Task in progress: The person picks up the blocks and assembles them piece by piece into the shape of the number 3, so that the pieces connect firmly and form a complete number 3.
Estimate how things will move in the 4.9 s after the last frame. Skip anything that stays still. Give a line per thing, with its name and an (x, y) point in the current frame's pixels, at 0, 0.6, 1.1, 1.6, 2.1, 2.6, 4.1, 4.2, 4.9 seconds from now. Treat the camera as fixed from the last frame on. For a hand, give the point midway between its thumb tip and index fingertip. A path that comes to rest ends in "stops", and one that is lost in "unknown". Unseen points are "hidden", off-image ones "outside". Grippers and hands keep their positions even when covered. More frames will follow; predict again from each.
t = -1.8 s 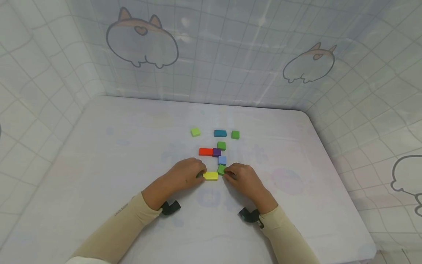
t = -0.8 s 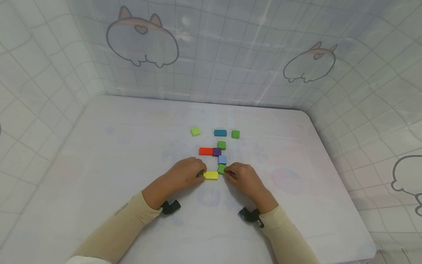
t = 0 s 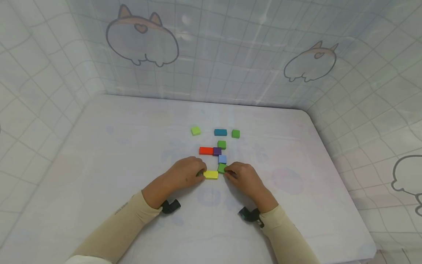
left hand: (198, 178) (199, 178) (199, 178) (199, 178) (198, 177) (199, 176) (190, 178) stops
right hand: (218, 174) (218, 175) (218, 176) (218, 176) (217, 176) (218, 175) (205, 177) stops

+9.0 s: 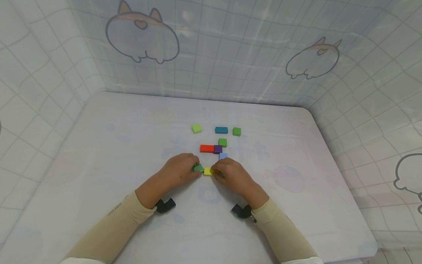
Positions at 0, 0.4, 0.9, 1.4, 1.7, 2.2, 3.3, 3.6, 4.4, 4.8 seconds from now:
left hand: (193, 173) (193, 173) (194, 170) (194, 158) (193, 152) (193, 141) (201, 133) (202, 133) (208, 132) unknown
right hand: (206, 175) (206, 175) (207, 172) (213, 160) (218, 152) (226, 141) (233, 131) stops

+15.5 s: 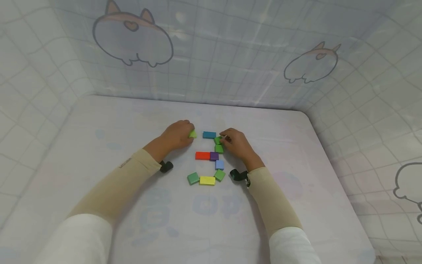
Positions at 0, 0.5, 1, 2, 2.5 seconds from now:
right hand: (214, 138) (213, 138) (210, 136) (205, 136) unknown

